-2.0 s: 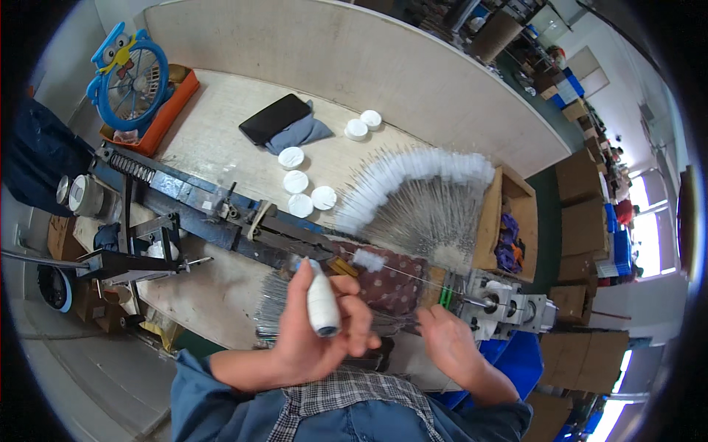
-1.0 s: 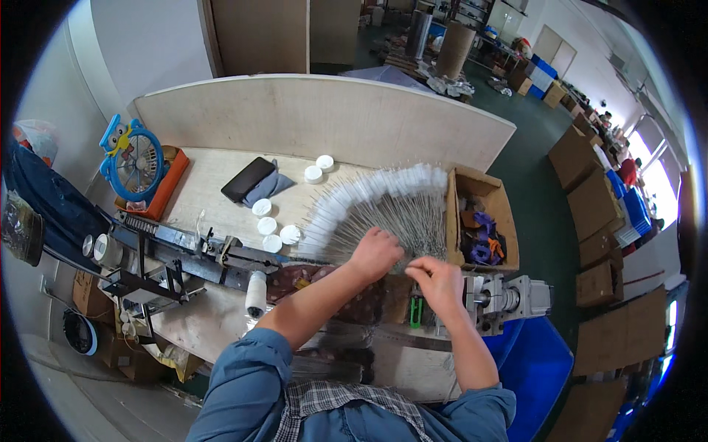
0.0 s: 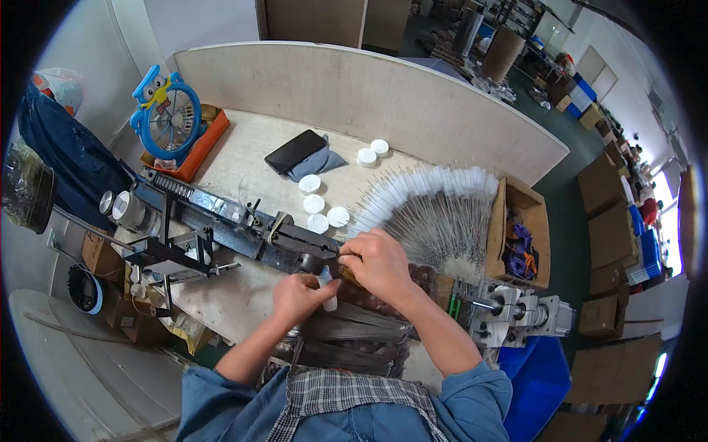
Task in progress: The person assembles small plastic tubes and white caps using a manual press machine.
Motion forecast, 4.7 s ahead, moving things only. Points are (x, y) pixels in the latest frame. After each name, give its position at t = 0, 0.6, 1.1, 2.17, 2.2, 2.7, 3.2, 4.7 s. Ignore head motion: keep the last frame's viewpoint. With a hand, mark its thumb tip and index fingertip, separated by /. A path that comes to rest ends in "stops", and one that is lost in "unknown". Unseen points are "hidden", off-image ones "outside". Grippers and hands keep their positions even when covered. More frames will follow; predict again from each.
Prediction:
brass bristle clip: (348, 274) (348, 274) (351, 290) (396, 300) (395, 295) (367, 266) (356, 264) (361, 261)
white bristle tuft: hidden hidden hidden (368, 262) (361, 260) (352, 259) stops
left hand: (339, 283)/(322, 299) (337, 290)/(326, 287) (213, 270)/(224, 275) (369, 271)/(377, 275) (362, 270)/(370, 273) (346, 265)/(358, 275) (326, 260)/(348, 260) (343, 266)/(352, 260)
right hand: (344, 260)/(346, 254) (351, 286)/(354, 274) (354, 295)/(362, 290) (410, 298)/(409, 283) (408, 293)/(408, 280) (369, 263)/(370, 257) (351, 273)/(356, 249) (362, 276)/(359, 259)

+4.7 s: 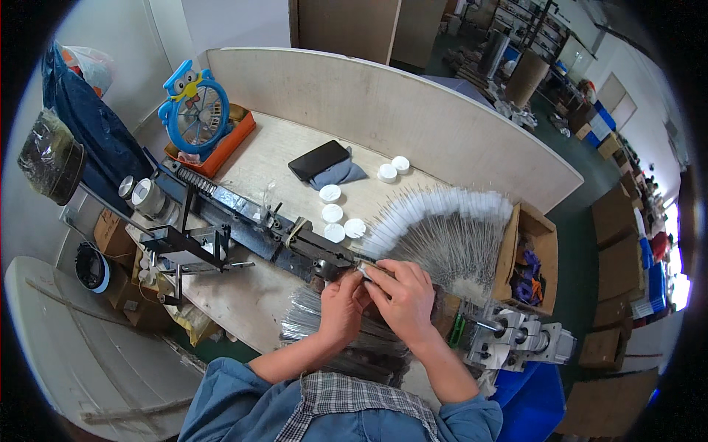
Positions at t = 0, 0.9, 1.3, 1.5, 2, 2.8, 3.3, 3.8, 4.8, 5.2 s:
white-handled clamp lever: (333, 295) (333, 295) (333, 295) (333, 295) (333, 295) (333, 295) (333, 295) (341, 301) (320, 283) (320, 283)
brass bristle clip: (374, 272) (374, 272) (372, 271) (373, 271) (376, 272) (365, 286) stops
wire brush stem: hidden hidden hidden hidden hidden hidden hidden hidden (439, 284) (406, 284)
white bristle tuft: (364, 269) (365, 269) (362, 268) (362, 268) (370, 272) (381, 275) (381, 275) (381, 275) hidden hidden
left hand: (356, 275)/(365, 271) (364, 276)/(366, 272) (361, 276)/(364, 271) (358, 274)/(365, 275) (362, 275)/(366, 270) (340, 288)/(345, 281) (148, 273)/(159, 279) (333, 294)/(334, 287) (433, 308)/(436, 300) (405, 295)/(414, 286)
right hand: (373, 287)/(373, 270) (380, 287)/(379, 271) (374, 284)/(372, 268) (374, 285)/(372, 269) (378, 284)/(380, 269) (412, 326)/(413, 319) (415, 339)/(417, 338) (429, 347)/(423, 336) (474, 293)/(477, 291) (426, 300)/(429, 294)

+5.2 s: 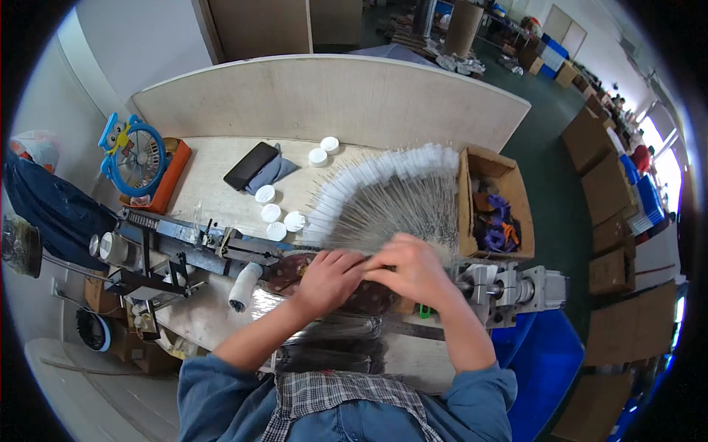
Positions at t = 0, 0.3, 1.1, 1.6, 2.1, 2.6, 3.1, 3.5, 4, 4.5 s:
white-handled clamp lever: (244, 285) (244, 285) (284, 291) stops
brass bristle clip: (312, 274) (312, 274) (311, 274) (323, 289) (329, 288) (350, 275) (311, 255) (318, 265) (314, 259) (313, 258)
white bristle tuft: hidden hidden hidden hidden hidden (338, 265) (301, 261) (299, 264) (297, 260) (293, 262)
left hand: (358, 275)/(365, 264) (288, 302)/(290, 297) (300, 288)/(297, 290) (202, 290)/(211, 292) (228, 293)/(233, 295) (334, 274)/(342, 273) (299, 266)/(309, 269) (283, 260)/(312, 266) (293, 267)/(304, 266) (301, 268)/(305, 267)
right hand: (372, 277)/(375, 270) (296, 264)/(299, 259) (319, 289)/(314, 278) (320, 295)/(322, 285) (332, 290)/(330, 280) (359, 278)/(357, 265) (313, 262)/(316, 253) (315, 266)/(320, 257) (312, 274)/(306, 258) (314, 276)/(308, 261)

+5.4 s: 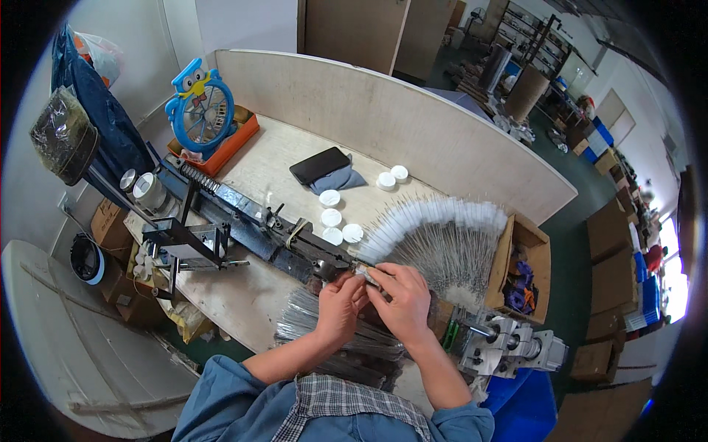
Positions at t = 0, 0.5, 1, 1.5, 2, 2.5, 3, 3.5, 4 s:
white-handled clamp lever: (332, 298) (332, 298) (332, 298) (332, 298) (332, 298) (332, 298) (346, 311) (315, 278) (315, 278)
brass bristle clip: (373, 276) (369, 275) (371, 274) (367, 285) (362, 290) stops
white bristle tuft: (363, 271) (361, 271) (365, 271) (379, 278) stops
left hand: (358, 277)/(363, 277) (358, 275)/(361, 278) (356, 275)/(361, 276) (327, 268)/(359, 276) (320, 295)/(322, 284) (153, 274)/(164, 279) (346, 286)/(345, 290) (401, 330)/(403, 333) (443, 317)/(447, 313)
right hand: (374, 288)/(374, 272) (371, 287)/(372, 272) (373, 286)/(373, 271) (390, 303)/(392, 292) (397, 341)/(404, 341) (409, 340)/(412, 337) (415, 350)/(412, 343) (489, 302)/(489, 294) (474, 298)/(476, 294)

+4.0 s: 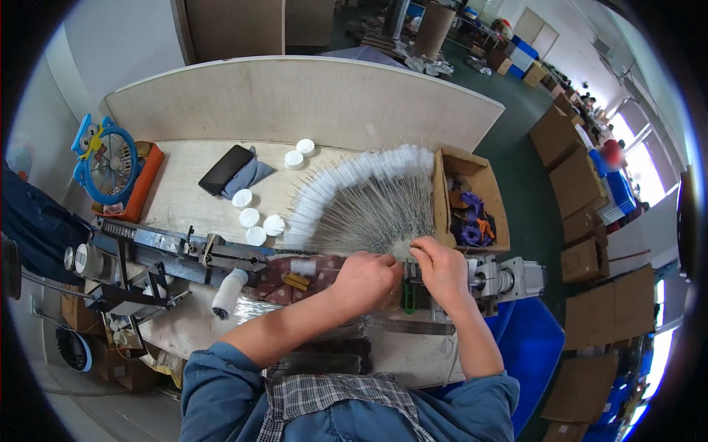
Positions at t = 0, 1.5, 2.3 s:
white-handled clamp lever: (229, 293) (275, 303) (268, 300)
left hand: (390, 279)/(393, 273) (283, 290)/(283, 297) (170, 304)/(180, 309)
right hand: (414, 250)/(415, 245) (302, 287)/(301, 276) (299, 298)/(301, 288)

